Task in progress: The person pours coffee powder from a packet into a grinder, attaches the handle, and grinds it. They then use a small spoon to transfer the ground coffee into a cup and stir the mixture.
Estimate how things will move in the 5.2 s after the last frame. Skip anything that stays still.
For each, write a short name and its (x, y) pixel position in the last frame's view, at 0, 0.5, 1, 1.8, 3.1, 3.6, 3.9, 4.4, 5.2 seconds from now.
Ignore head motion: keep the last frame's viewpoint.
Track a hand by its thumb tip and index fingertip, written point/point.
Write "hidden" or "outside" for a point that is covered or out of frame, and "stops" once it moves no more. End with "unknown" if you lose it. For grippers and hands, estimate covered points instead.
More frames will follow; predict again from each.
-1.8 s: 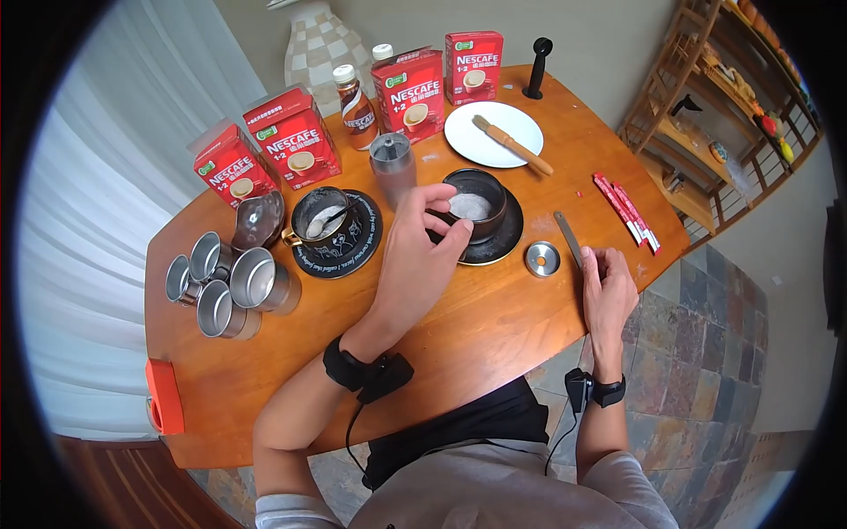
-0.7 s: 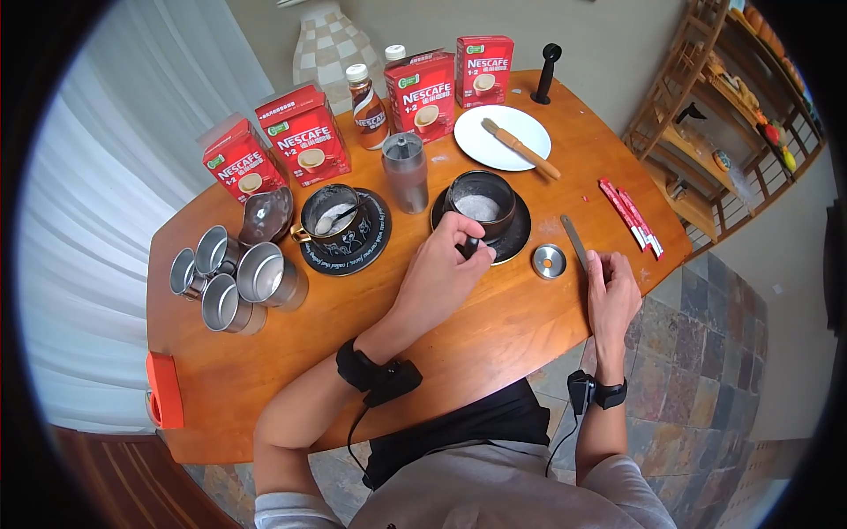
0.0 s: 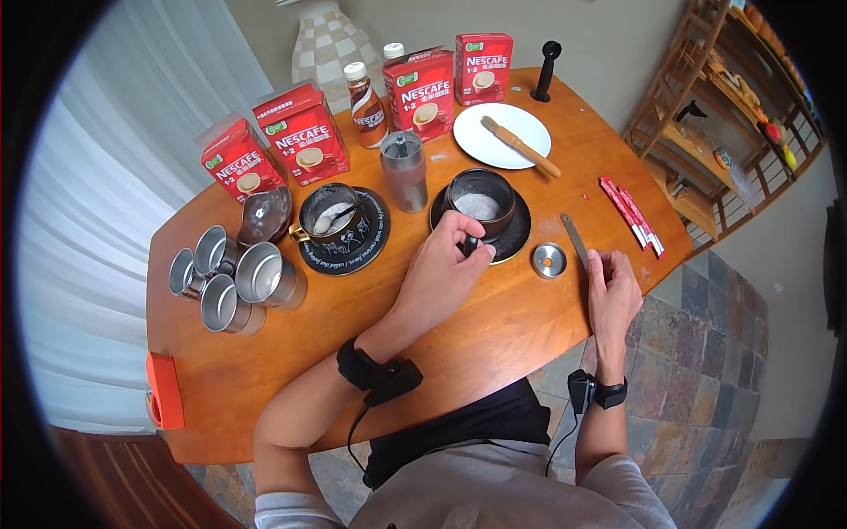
small black spoon: (341, 213) (341, 213) (341, 213) (341, 213) (341, 213) (341, 213) (345, 216) (312, 215) (488, 175)
left hand: (489, 249)/(474, 235) (488, 250)/(478, 236) (486, 247)/(476, 239) (479, 241)/(470, 234) (477, 246)/(463, 225) (479, 240)/(476, 229) (479, 236)/(477, 231) (475, 250)/(467, 229) (477, 239)/(457, 228)

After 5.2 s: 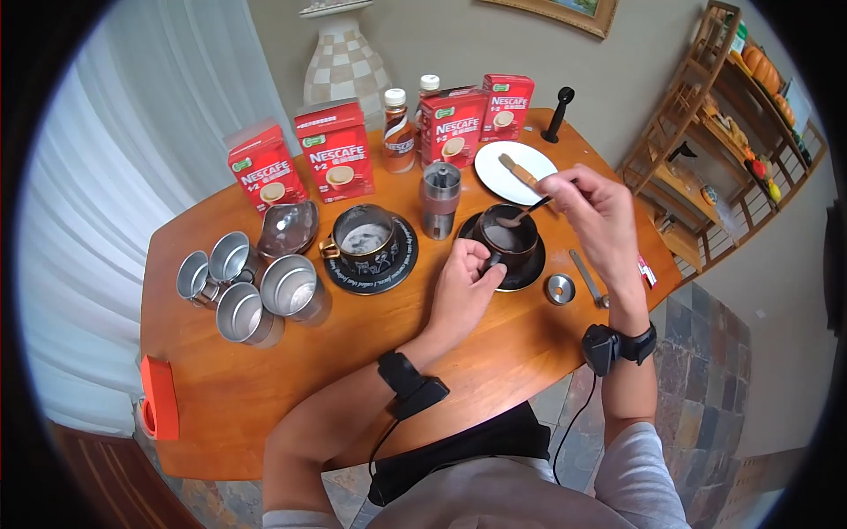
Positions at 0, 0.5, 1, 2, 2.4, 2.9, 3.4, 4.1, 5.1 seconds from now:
small black spoon: (528, 212) (511, 212) (515, 224) hidden hidden hidden hidden hidden (509, 219)
right hand: (541, 186)/(533, 190) (518, 198)/(525, 200) (520, 213)/(522, 211) (523, 219)/(524, 220) (524, 219)/(526, 218) (520, 215)/(521, 217) (513, 220)/(515, 222) (520, 206)/(524, 211) (521, 198)/(525, 205)

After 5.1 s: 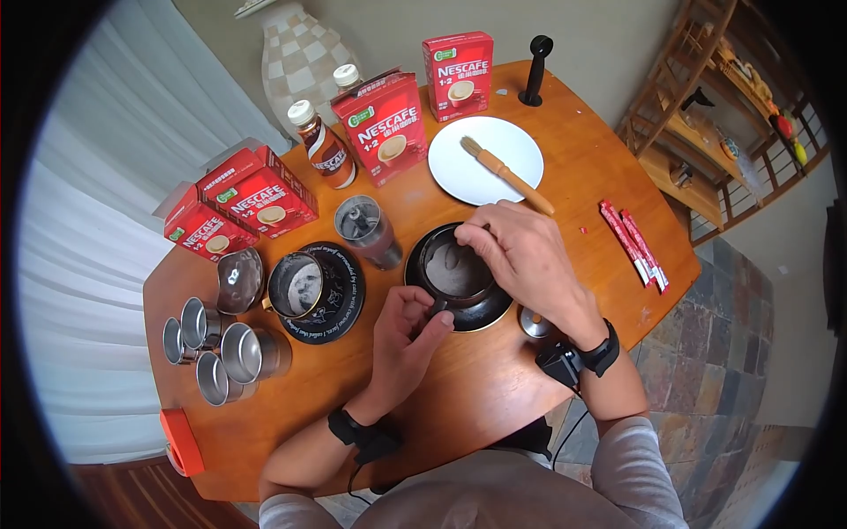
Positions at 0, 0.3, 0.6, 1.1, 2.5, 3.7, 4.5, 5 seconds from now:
right hand: (461, 233)/(473, 234) (461, 232)/(472, 234) (459, 239)/(470, 241) (460, 232)/(473, 233) (457, 241)/(470, 238) (455, 248)/(468, 246) (459, 252)/(466, 249) (456, 255)/(461, 250)

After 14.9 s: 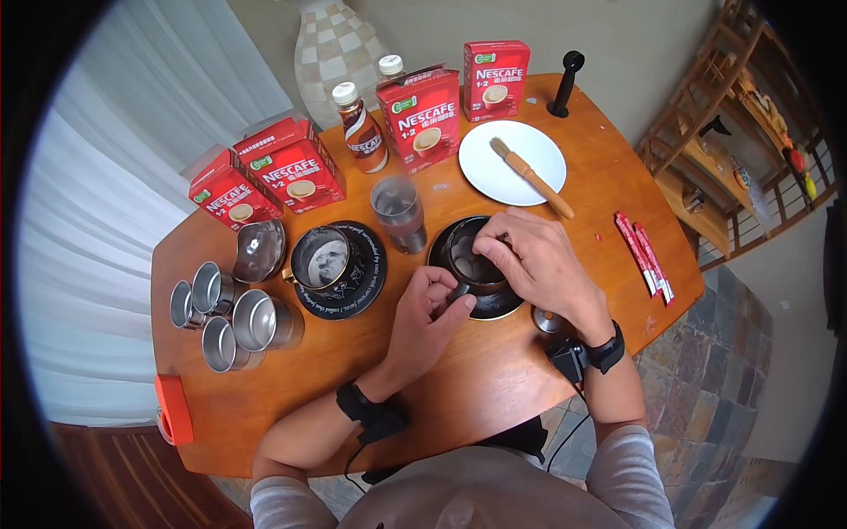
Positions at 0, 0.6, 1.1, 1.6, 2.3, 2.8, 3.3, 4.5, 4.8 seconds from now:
right hand: (484, 245)/(486, 243) (482, 245)/(487, 245) (480, 246)/(484, 245) (473, 267)/(483, 260) (483, 240)/(487, 241) (484, 247)/(487, 242) (480, 249)/(481, 247) stops

